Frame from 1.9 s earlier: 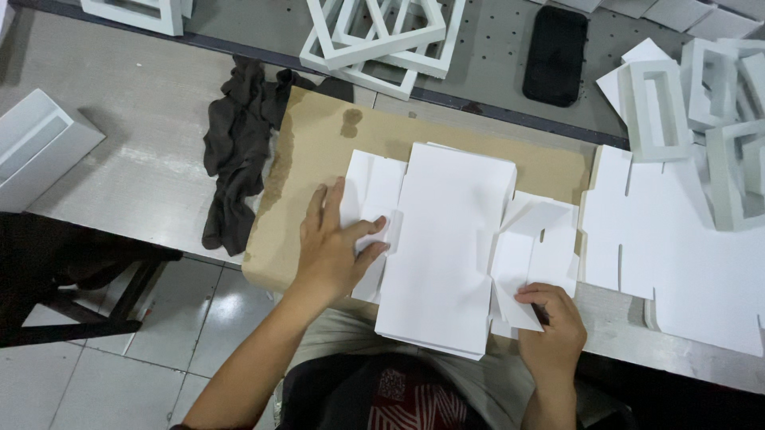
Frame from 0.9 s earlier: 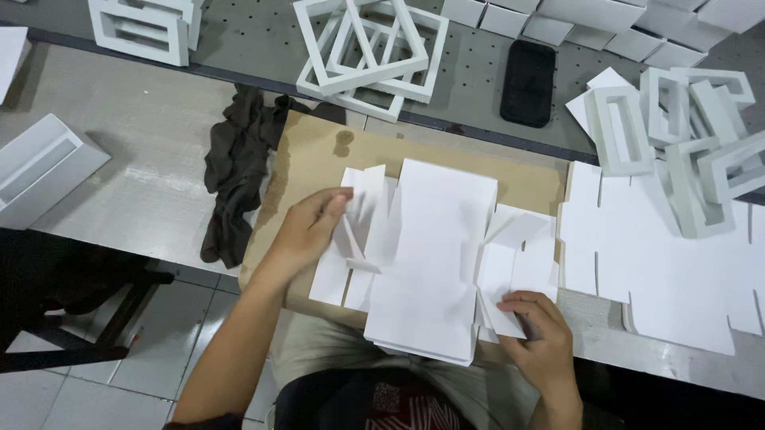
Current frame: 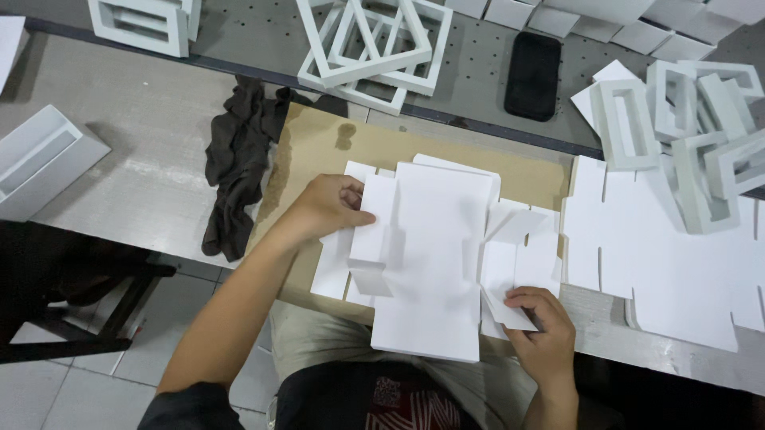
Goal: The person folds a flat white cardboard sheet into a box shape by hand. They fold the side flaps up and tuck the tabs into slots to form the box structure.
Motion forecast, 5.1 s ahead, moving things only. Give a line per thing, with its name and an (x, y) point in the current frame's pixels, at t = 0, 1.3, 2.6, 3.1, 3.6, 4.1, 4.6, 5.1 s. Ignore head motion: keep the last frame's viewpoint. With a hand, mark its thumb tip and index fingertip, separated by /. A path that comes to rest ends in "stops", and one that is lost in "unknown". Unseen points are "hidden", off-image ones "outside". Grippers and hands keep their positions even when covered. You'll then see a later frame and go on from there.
left hand: (373, 221)/(372, 201) (377, 229)/(365, 206) (371, 237)/(362, 225) (371, 239)/(370, 235) (346, 251)/(369, 256) (362, 265)/(376, 243) (322, 224)/(364, 213) (319, 249)/(348, 228)
right hand: (509, 320)/(509, 306) (424, 297)/(426, 253) (411, 283)/(423, 247) (410, 285)/(423, 248) (409, 286)/(424, 248) (599, 251)/(593, 233) (515, 259)/(526, 233) (514, 266)/(522, 234)

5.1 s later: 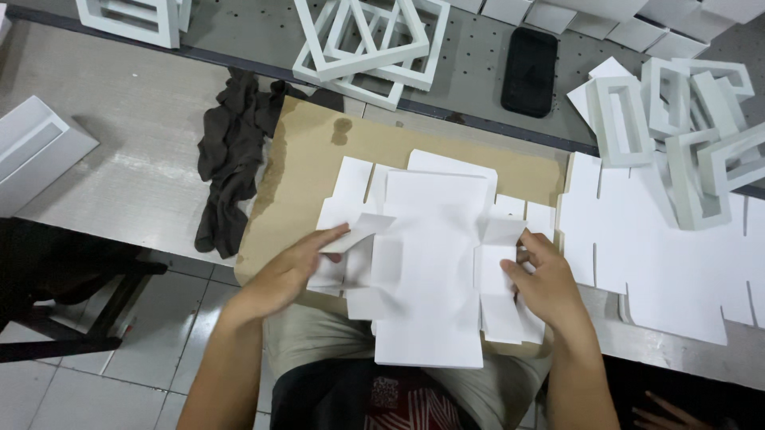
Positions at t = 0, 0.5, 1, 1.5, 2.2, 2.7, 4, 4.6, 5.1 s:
white cardboard box blank: (430, 269) (417, 280) (425, 286) (424, 293) (428, 302) (434, 278) (431, 290) stops
left hand: (311, 245)/(341, 224) (338, 252)/(351, 209) (383, 241)/(391, 232) (404, 248)/(409, 246) (399, 256)/(383, 235) (404, 226)/(408, 208) (407, 270)/(407, 244) (398, 233)/(403, 243) (431, 248)/(438, 250)
right hand: (506, 263)/(515, 230) (503, 253)/(501, 231) (483, 264)/(467, 244) (467, 262)/(474, 254) (469, 262)/(493, 231) (474, 237)/(487, 234) (476, 274)/(472, 269) (487, 259)/(470, 240) (490, 247)/(479, 236)

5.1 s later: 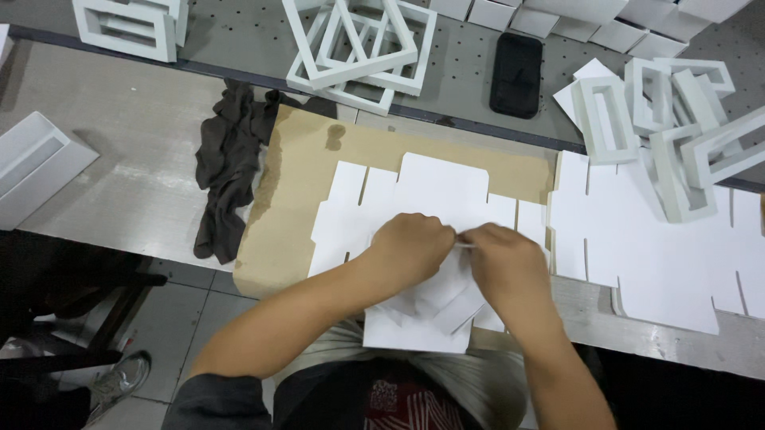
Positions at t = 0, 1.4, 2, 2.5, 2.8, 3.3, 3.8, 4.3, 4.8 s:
white cardboard box blank: (430, 290) (439, 302) (434, 304) (443, 298) (444, 280) (441, 287) (436, 284) (436, 284) (429, 287)
left hand: (423, 249)/(431, 251) (411, 258)/(413, 252) (406, 258)/(406, 255) (408, 261)/(412, 252) (372, 250)/(383, 240) (406, 250)/(415, 236) (405, 245)/(418, 228) (398, 255)/(414, 232) (397, 248)/(407, 240)
right hand: (480, 247)/(469, 236) (477, 261)/(480, 204) (471, 254)/(461, 219) (464, 240)/(462, 218) (487, 244)/(499, 222) (492, 261)/(464, 227) (484, 259)/(463, 219) (481, 251)/(462, 221) (481, 261)/(456, 224)

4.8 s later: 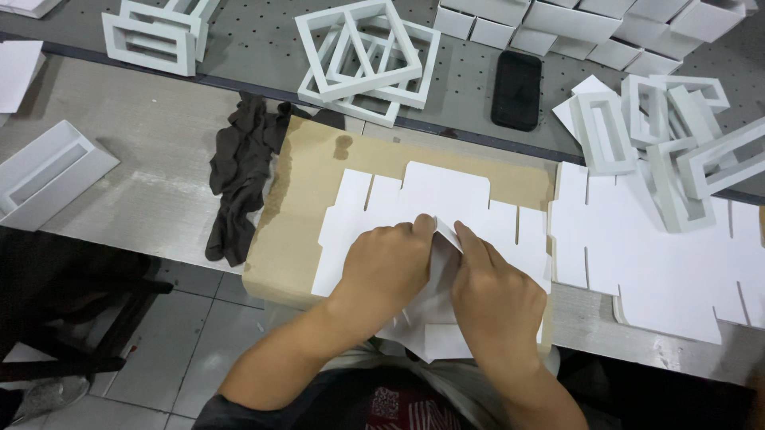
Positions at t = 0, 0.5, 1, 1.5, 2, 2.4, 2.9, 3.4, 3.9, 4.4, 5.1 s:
white cardboard box blank: (435, 289) (430, 297) (426, 299) (430, 280) (455, 211) (447, 243) (445, 257) (445, 268) (446, 278) (444, 284) (442, 289)
left hand: (404, 251)/(414, 243) (405, 245)/(419, 238) (401, 244)/(413, 242) (386, 247)/(401, 233) (407, 236)/(390, 171) (426, 292)/(405, 271) (406, 228)/(407, 229) (407, 243)/(404, 246) (407, 244)/(406, 242) (401, 254)/(407, 245) (395, 256)/(401, 260)
right hand: (486, 264)/(462, 228) (481, 260)/(455, 231) (471, 266)/(445, 234) (475, 267)/(454, 238) (505, 232)/(522, 205) (483, 255)/(478, 246) (483, 258)/(471, 259) (477, 265)/(496, 243) (480, 267)/(482, 263) (469, 275)/(475, 272) (484, 294)/(471, 281)

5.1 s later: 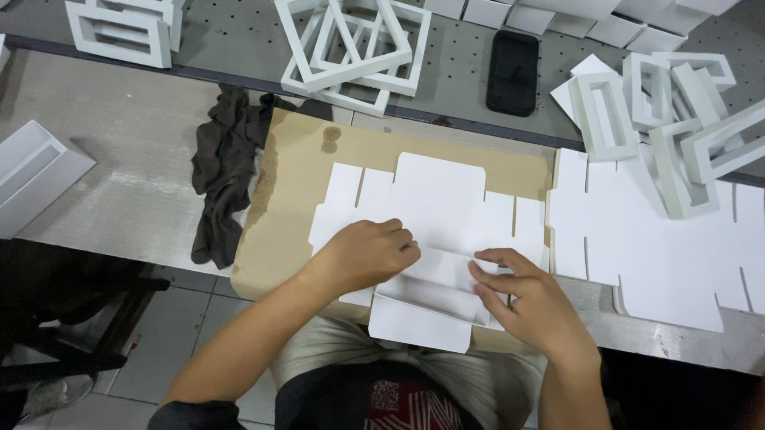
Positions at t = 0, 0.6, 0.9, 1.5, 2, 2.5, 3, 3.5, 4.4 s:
left hand: (388, 250)/(395, 255) (403, 288)/(405, 252) (393, 282)/(403, 253) (387, 259)/(404, 249) (399, 254)/(405, 247) (391, 258)/(403, 259) (392, 285)/(403, 266) (399, 262)/(412, 252) (418, 264)/(430, 258)
right hand: (481, 288)/(468, 275) (485, 286)/(481, 253) (492, 293)/(484, 256) (497, 279)/(486, 255) (488, 266)/(482, 256) (499, 271)/(491, 254) (482, 310)/(486, 286) (488, 277)/(471, 261) (495, 266)/(490, 242)

